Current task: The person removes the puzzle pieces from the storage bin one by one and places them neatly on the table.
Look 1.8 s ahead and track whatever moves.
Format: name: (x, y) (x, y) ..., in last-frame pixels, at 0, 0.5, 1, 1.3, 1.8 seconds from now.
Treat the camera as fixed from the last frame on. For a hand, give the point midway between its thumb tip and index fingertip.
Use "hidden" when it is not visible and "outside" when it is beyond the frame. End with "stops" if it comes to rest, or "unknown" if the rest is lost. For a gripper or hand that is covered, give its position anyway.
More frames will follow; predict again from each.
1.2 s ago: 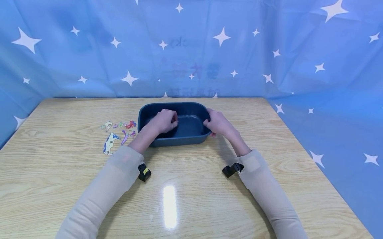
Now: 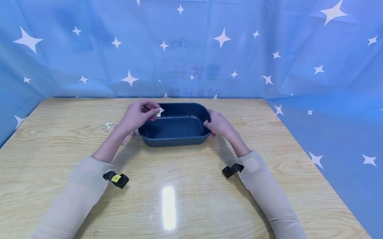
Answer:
small white puzzle piece: (160, 112) (132, 120) (108, 132) (99, 139) (99, 139)
left hand: (164, 109) (134, 118) (111, 130) (102, 137) (100, 138)

